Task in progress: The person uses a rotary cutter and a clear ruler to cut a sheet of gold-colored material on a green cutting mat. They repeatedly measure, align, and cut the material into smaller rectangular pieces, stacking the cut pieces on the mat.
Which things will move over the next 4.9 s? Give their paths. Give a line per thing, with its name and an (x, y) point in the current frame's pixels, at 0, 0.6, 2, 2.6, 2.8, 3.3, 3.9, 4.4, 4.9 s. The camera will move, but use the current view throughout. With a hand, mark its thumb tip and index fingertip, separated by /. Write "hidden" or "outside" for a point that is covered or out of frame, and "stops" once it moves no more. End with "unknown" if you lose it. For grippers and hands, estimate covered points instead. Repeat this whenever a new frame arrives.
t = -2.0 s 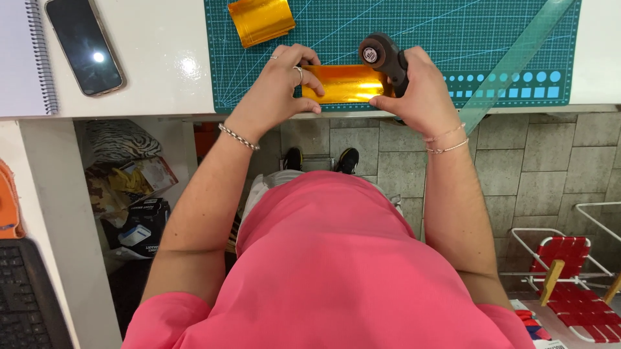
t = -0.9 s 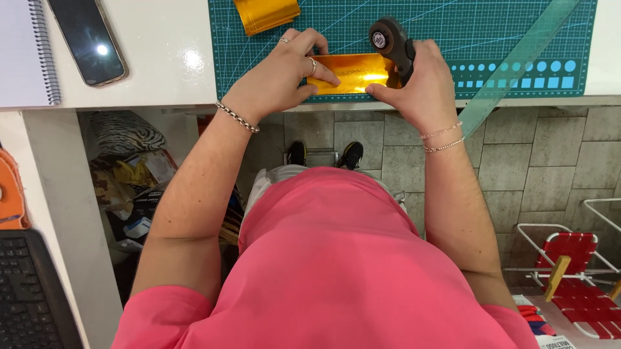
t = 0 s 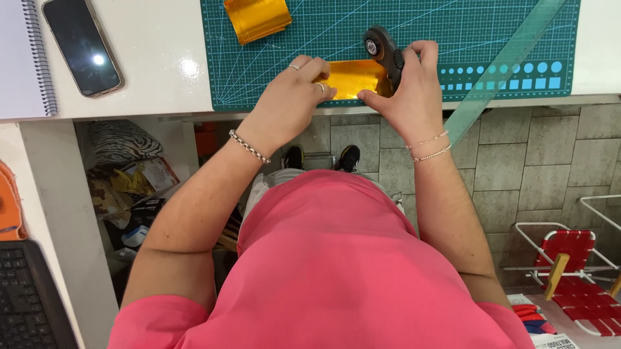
black rotary cutter: (388, 57) (502, 109) (350, 145) (350, 147) (351, 148) (361, 109) (354, 107) (352, 105) (351, 90)
clear green ruler: (505, 68) (500, 78) (331, 80) (338, 79) (338, 80) (326, 84) (315, 80) (311, 75) (308, 64)
gold foil strip: (349, 80) (360, 79) stops
left hand: (330, 96)/(327, 89) (326, 95)/(333, 91) (333, 115)/(335, 58) (338, 118)/(335, 60) (339, 119)/(336, 61) (337, 118)/(332, 60) (337, 120)/(329, 60) stops
right hand: (358, 94)/(399, 66) (465, 111)/(487, 104) (331, 157)/(341, 151) (330, 157)/(339, 146) (332, 158)/(342, 145) (355, 122)/(365, 122) (348, 122)/(360, 121) (343, 119)/(361, 126) (344, 107)/(363, 110)

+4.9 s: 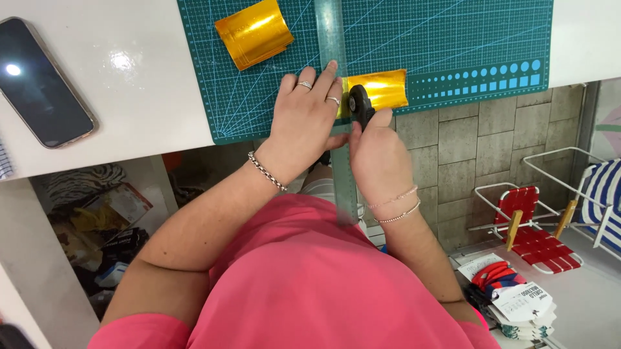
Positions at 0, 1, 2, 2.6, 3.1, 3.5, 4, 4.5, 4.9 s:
black rotary cutter: (362, 108) (367, 116) (373, 120) (365, 118) (364, 114) (361, 96) (365, 101) (360, 125) (370, 123)
clear green ruler: (337, 97) (338, 102) (345, 103) (342, 103) (340, 102) (340, 106) (341, 106) (349, 99) (354, 89)
gold foil strip: (372, 91) (392, 90) stops
small gold foil piece: hidden (341, 99) (338, 97) (338, 96) (340, 96) (337, 94) (336, 93) (325, 96) (325, 102)
left hand: (344, 138)/(335, 79) (347, 139)/(338, 80) (346, 133)/(343, 79) (345, 134)/(339, 79) (346, 131)/(338, 78) (346, 131)/(339, 79) (344, 131)/(339, 83) (348, 133)/(346, 83) (321, 100)/(329, 87)
right hand: (356, 125)/(376, 127) (362, 134)/(382, 133) (366, 136)/(382, 135) (357, 135)/(380, 136) (356, 133)/(376, 136) (355, 117)/(378, 110) (359, 117)/(378, 116) (338, 151)/(361, 136) (348, 147)/(367, 122)

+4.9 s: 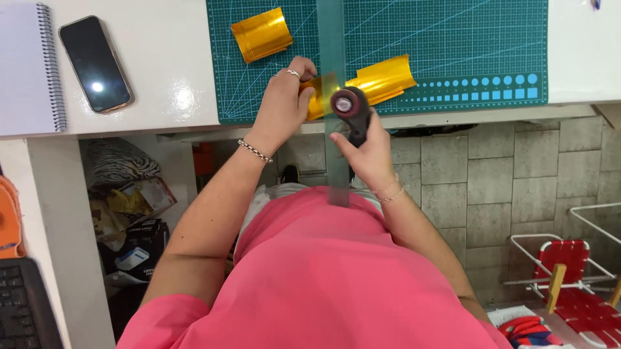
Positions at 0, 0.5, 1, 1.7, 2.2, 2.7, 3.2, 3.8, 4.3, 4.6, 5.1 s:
black rotary cutter: (354, 115) (506, 68) (423, 56) (443, 52) (436, 64) (441, 79) (449, 84) (423, 71) (414, 70) (405, 70) (402, 57)
clear green ruler: (333, 78) (486, 64) (479, 67) stops
gold foil strip: (382, 80) (382, 80) (387, 82) (387, 73) (379, 85) (379, 93) (388, 91) (366, 85) (364, 84) (360, 84) (281, 42)
small gold foil piece: (317, 97) (254, 19) (256, 35) stops
left hand: (308, 88)/(313, 75) (305, 44)/(302, 28) (371, 92)/(358, 77) (360, 74)/(358, 75) (353, 83)/(353, 73) (340, 77)/(342, 76) (323, 70)/(331, 57) (338, 78)/(345, 71) (339, 75)/(343, 71) (333, 82)/(343, 74) (252, 49)/(258, 43)
right hand: (333, 135)/(353, 115) (472, 73)/(499, 70) (409, 72)/(431, 69) (410, 66)/(434, 40) (399, 82)/(419, 65) (400, 94)/(421, 84) (407, 97)/(431, 87) (388, 83)/(411, 72) (385, 80)/(402, 66) (380, 82)/(394, 70) (390, 63)/(403, 60)

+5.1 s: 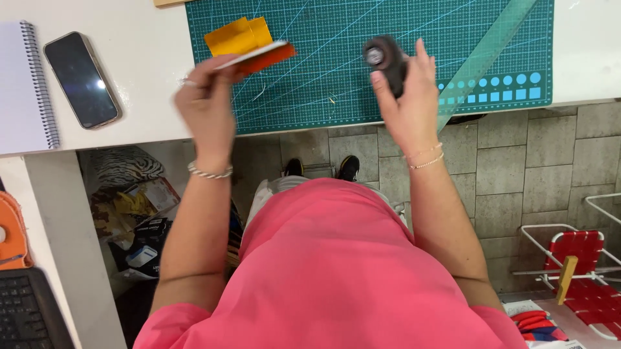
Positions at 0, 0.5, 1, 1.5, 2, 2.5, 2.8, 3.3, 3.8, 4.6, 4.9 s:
black rotary cutter: (388, 66) (271, 126) (359, 105) (377, 97) (368, 83) (365, 81) (365, 82) (373, 82) (430, 107) (449, 130) (453, 138)
clear green ruler: (473, 71) (473, 71) (473, 71) (473, 71) (473, 71) (473, 71) (473, 71) (473, 71) (473, 71) (459, 86) (457, 85)
gold foil strip: (258, 58) (180, 82) (286, 111) (329, 111) (325, 104) (324, 103) (324, 103) (325, 103) (328, 101) (332, 100) (334, 99)
left hand: (228, 66)/(233, 61) (149, 94)/(147, 87) (262, 107)/(258, 102) (310, 105)/(305, 100) (295, 104)/(296, 90) (297, 106)/(293, 97) (300, 106)/(293, 101) (302, 105)/(294, 100) (331, 123)/(334, 85) (333, 120)/(339, 101) (339, 115)/(337, 105)
right hand: (374, 73)/(390, 67) (261, 136)/(267, 80) (330, 116)/(350, 99) (351, 104)/(366, 94) (349, 99)/(363, 89) (348, 100)/(363, 90) (345, 99)/(361, 90) (350, 96)/(365, 82) (403, 112)/(424, 96) (422, 126)/(437, 137) (420, 133)/(437, 143)

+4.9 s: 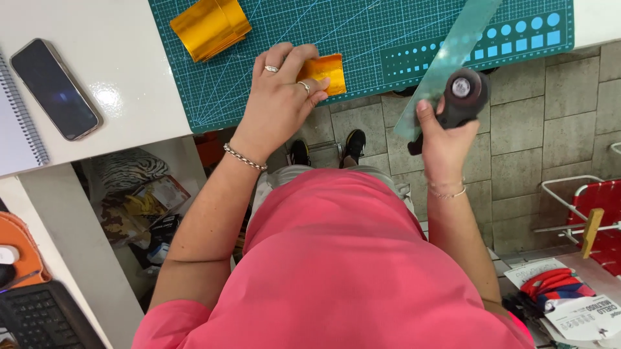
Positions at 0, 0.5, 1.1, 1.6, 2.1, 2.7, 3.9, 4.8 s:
black rotary cutter: (458, 104) (371, 167) (360, 158) (361, 160) (387, 146) (361, 98) (354, 103) (359, 99)
clear green ruler: (459, 42) (338, 72) (331, 80) (332, 81) (333, 82) (323, 76) stops
left hand: (327, 94)/(323, 83) (325, 97)/(318, 68) (323, 88)/(323, 56) (342, 94)/(333, 55) (344, 102)/(333, 53) (339, 103)/(326, 53) stops
right hand: (420, 102)/(440, 111) (344, 169)/(360, 180) (343, 169)/(357, 174) (342, 169)/(354, 173) (368, 151)/(381, 156) (358, 110)/(367, 107) (348, 116)/(363, 117) (353, 114)/(374, 113)

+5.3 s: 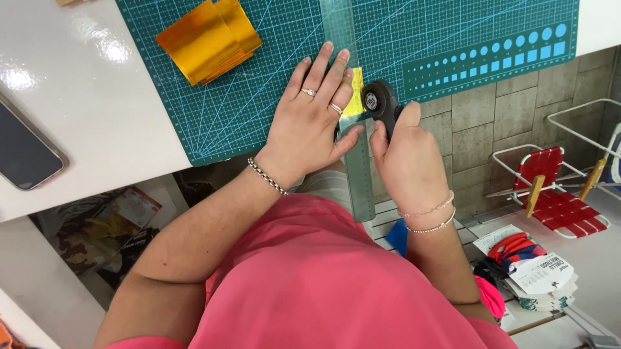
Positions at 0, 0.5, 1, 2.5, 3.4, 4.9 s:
black rotary cutter: (383, 107) (381, 88) (385, 65) (387, 134) (386, 135) (345, 91)
clear green ruler: (347, 89) (345, 88) (348, 91) (349, 97) (349, 92) (374, 91)
gold foil strip: (351, 93) (349, 93) (352, 95) (346, 109) (331, 101) (304, 116)
thin gold foil trimmings: hidden (363, 95) (367, 94) (428, 33) stops
left hand: (365, 127)/(352, 73) (361, 127)/(350, 71) (365, 127)/(351, 72) (323, 119)/(336, 108) (330, 92)/(321, 91) (289, 125)/(284, 134)
right hand: (379, 124)/(402, 120) (374, 105)/(399, 101) (380, 78)/(397, 79) (358, 149)/(378, 139) (357, 147)/(376, 139) (310, 122)/(332, 102)

